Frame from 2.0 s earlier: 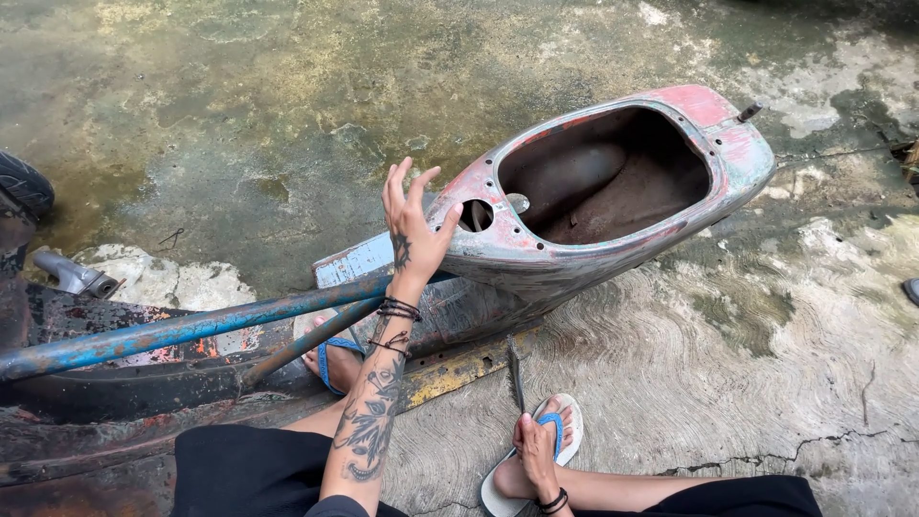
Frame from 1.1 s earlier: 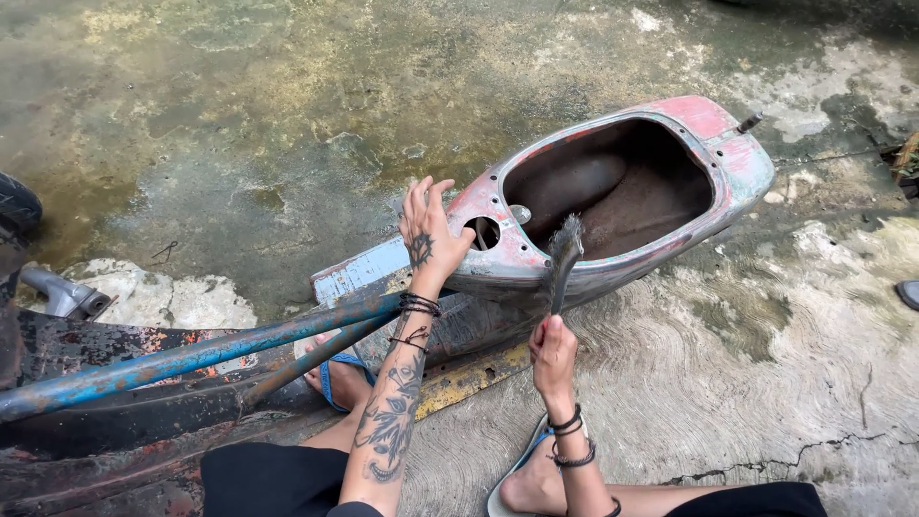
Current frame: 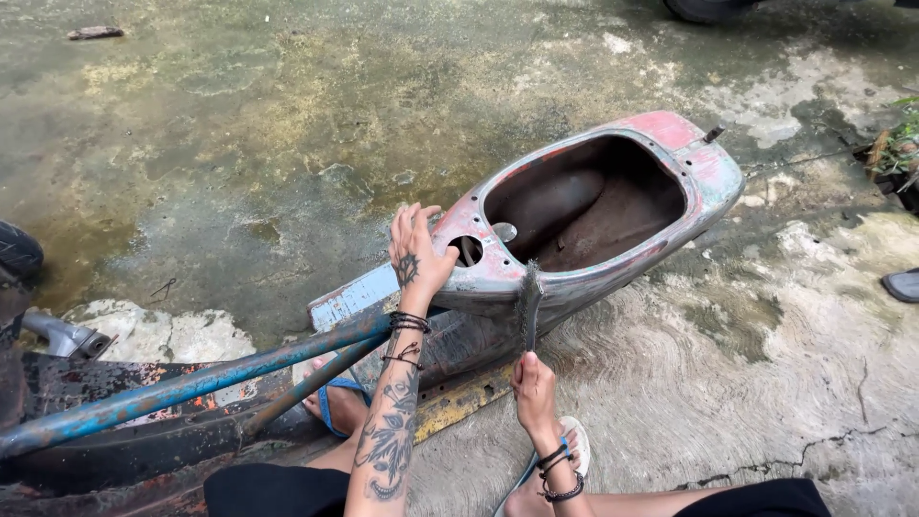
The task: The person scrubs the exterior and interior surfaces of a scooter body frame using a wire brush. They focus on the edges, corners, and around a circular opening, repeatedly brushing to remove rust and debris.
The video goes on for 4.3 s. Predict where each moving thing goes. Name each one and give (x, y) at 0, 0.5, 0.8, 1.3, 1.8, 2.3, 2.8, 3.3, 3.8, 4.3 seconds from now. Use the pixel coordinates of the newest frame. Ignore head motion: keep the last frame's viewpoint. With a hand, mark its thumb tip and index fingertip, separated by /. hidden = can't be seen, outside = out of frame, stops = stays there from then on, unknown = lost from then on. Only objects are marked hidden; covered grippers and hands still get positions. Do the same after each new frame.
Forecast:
wire brush with red handle: (530, 330) (537, 316) (517, 315) (523, 317) (515, 342) (526, 291) (533, 333) (552, 292) (540, 352) (529, 301)
right hand: (531, 355)/(523, 386) (544, 340)/(523, 371) (523, 338)/(507, 375) (532, 341)/(511, 371) (519, 367)/(509, 395) (531, 319)/(517, 349) (536, 362)/(524, 392) (559, 317)/(535, 348) (545, 376)/(525, 405) (536, 326)/(514, 357)

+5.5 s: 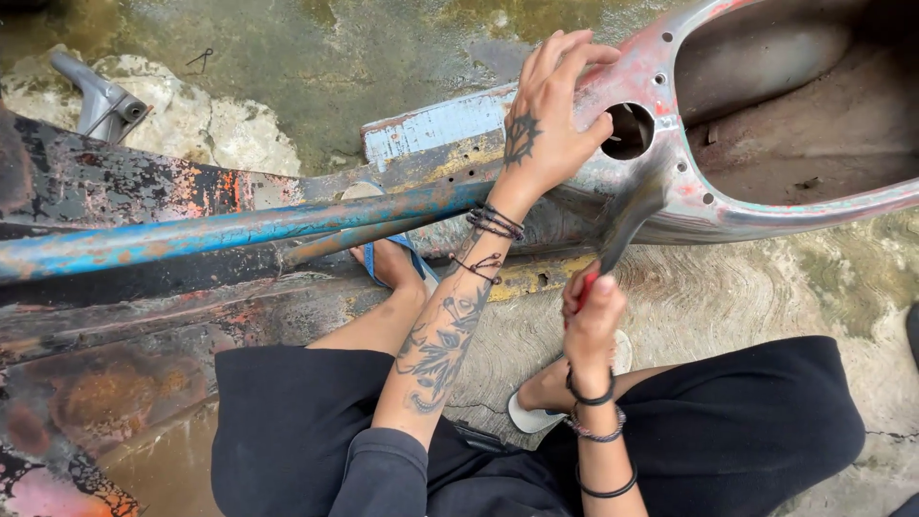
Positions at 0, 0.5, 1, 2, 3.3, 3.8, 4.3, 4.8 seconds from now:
wire brush with red handle: (613, 247) (609, 220) (602, 217) (589, 214) (594, 233) (598, 235) (603, 238) (609, 239)
right hand: (609, 284)/(577, 300) (594, 258)/(564, 273) (594, 255)/(561, 278) (579, 252)/(550, 277) (587, 272)/(549, 290) (590, 277)/(550, 291) (594, 276)/(553, 290) (598, 275)/(556, 287)

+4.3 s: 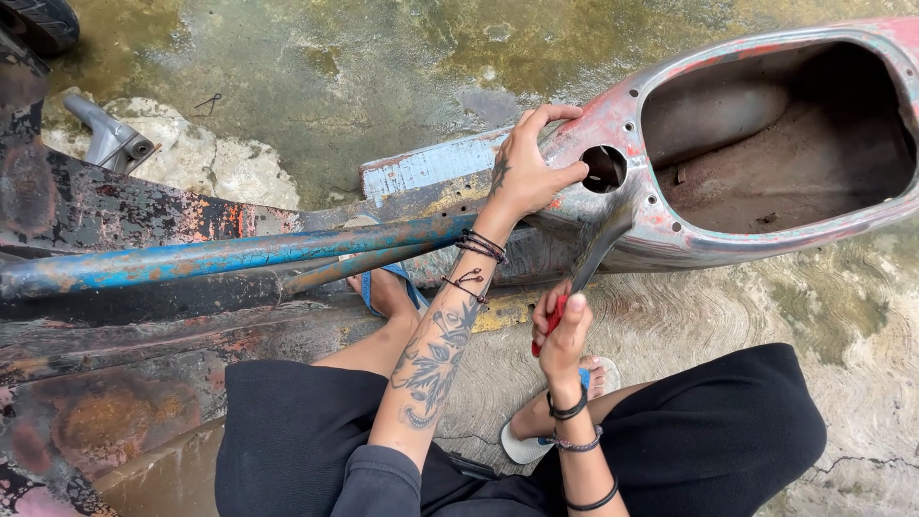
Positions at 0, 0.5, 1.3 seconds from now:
wire brush with red handle: (590, 263) (595, 265) (621, 248)
right hand: (583, 297)/(545, 312) (587, 297)/(548, 310) (606, 283)/(565, 294)

